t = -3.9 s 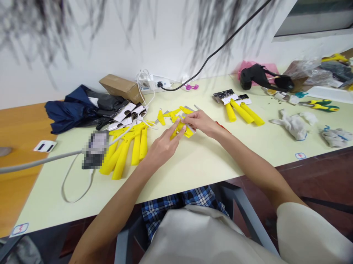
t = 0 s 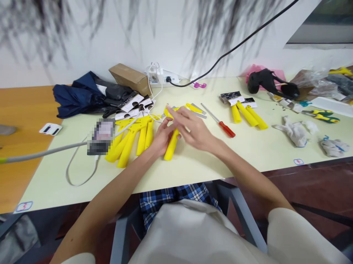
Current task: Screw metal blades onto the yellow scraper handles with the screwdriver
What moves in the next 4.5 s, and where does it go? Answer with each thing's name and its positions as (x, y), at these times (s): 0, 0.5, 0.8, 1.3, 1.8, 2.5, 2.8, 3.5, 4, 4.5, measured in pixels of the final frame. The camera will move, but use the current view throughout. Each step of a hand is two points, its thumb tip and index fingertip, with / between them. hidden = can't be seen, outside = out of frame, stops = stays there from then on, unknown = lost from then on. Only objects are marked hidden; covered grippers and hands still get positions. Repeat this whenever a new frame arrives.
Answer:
red-handled screwdriver: (220, 122) (220, 122) (220, 122) (220, 122) (220, 122) (219, 122) (227, 109) (185, 80) (185, 85) (182, 87)
left hand: (181, 121)/(174, 122) (187, 126)/(179, 125) (187, 127)/(179, 125) (189, 129)/(180, 127) (190, 130)/(180, 128) (183, 124)/(176, 123) (182, 125)/(175, 124) stops
right hand: (178, 124)/(161, 109) (183, 117)/(182, 118) (183, 119)/(180, 119) (183, 126)/(185, 124) (183, 127)/(189, 123) (216, 131)/(224, 126) (233, 108)/(236, 108) (179, 74)/(188, 61) (177, 70)/(183, 65) (174, 83)/(175, 68)

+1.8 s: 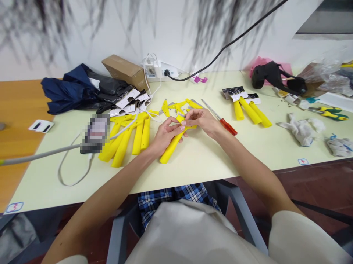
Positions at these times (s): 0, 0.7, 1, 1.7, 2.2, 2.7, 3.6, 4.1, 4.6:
red-handled screwdriver: (221, 120) (220, 119) (230, 105) (181, 47) (186, 68) (177, 71) (170, 77) (178, 77) (177, 75)
left hand: (188, 128)/(178, 126) (181, 121)/(174, 120) stops
right hand: (181, 125)/(188, 120) (217, 128)/(225, 123) (236, 104)/(238, 104) (173, 62)/(184, 46) (172, 57)/(180, 51) (168, 73)/(169, 55) (173, 85)/(165, 50) (165, 72)/(176, 48) (173, 83)/(175, 45)

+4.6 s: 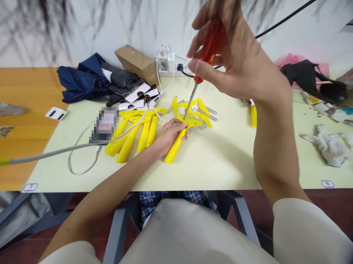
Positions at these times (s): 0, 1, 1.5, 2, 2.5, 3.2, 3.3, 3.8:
yellow scraper handle: (178, 141) (178, 141) (177, 140) (178, 141) (178, 141) (178, 141) (178, 143) (172, 150)
red-handled screwdriver: (199, 78) (198, 82) (196, 81) (196, 82) (197, 84) (195, 81) (195, 81) (211, 74)
left hand: (189, 124)/(181, 123) (189, 124)/(181, 124) (188, 124)/(180, 124) (187, 124)/(179, 123) (189, 124)/(180, 123) (190, 124)/(181, 125) (192, 127)/(182, 128) (186, 135)/(178, 134)
right hand: (189, 83)/(197, 36) (186, 77)/(188, 47) (188, 84)/(191, 48) unknown

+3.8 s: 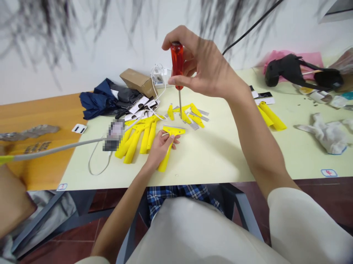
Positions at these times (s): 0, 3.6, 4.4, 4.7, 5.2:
metal scraper blade: (174, 127) (176, 135) stops
left hand: (178, 135)/(173, 135) (174, 140)/(173, 145) (178, 124)/(177, 126) (178, 127)/(178, 126) (180, 142)/(178, 131)
right hand: (170, 85)/(166, 57) (178, 81)/(178, 58) (176, 82)/(174, 58) (174, 83)/(176, 61) (173, 89)/(174, 66)

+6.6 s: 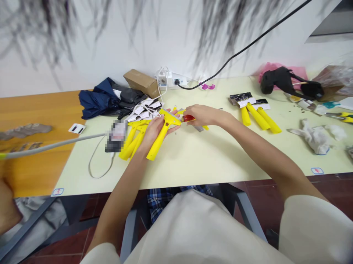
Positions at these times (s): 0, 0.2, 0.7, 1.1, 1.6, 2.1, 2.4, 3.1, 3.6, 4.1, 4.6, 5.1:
yellow scraper handle: (162, 135) (162, 136) (162, 139) (165, 144) (172, 144) (171, 148) (171, 149) (171, 146) (175, 149) (176, 149) (188, 155) (197, 145)
metal scraper blade: (173, 115) (175, 117) (177, 121) (182, 127) (189, 129) (190, 135) (190, 135) (186, 129) (190, 132) (187, 128) (185, 131) (184, 135)
red-handled screwdriver: (189, 119) (189, 119) (189, 119) (188, 120) (191, 117) (186, 122) (186, 118) (195, 105) (230, 77) (238, 72) (242, 72) (240, 76)
left hand: (167, 115)/(171, 110) (170, 118)/(174, 116) (173, 122)/(173, 124) (179, 130)/(183, 128) (184, 130)/(187, 129) (189, 134)/(189, 130) (190, 134)/(190, 131) (182, 127)/(185, 128) (185, 129)/(191, 124) (179, 125)/(191, 126) (189, 131)/(187, 133) (189, 136)/(179, 137)
right hand: (190, 123)/(189, 122) (190, 125)/(189, 123) (191, 126)/(190, 123) (189, 125)/(190, 125) (188, 122)/(191, 122) (185, 128)/(187, 126) (185, 128)/(185, 123) (184, 113)/(188, 112) (212, 58)/(219, 67) (221, 49)/(232, 55) (222, 54)/(235, 55) (211, 56)/(233, 65)

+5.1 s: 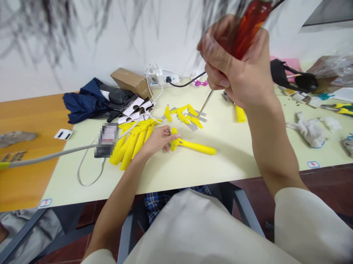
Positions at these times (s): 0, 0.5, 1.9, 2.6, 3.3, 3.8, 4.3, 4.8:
yellow scraper handle: (190, 145) (194, 132) (195, 140) stops
metal scraper blade: (176, 135) (175, 138) (174, 141) stops
red-handled screwdriver: (226, 69) (192, 92) (193, 91) (193, 89) (187, 95) (181, 101) (181, 101) (184, 100)
left hand: (182, 136)/(172, 137) (180, 129)/(175, 133) (179, 128)/(179, 132) stops
right hand: (191, 46)/(218, 56) (174, 70)/(184, 74) (184, 72)/(198, 73) (184, 69)/(197, 67) (172, 75)/(185, 77) (166, 88)/(175, 92) (167, 85)/(177, 88) (176, 77)/(184, 85)

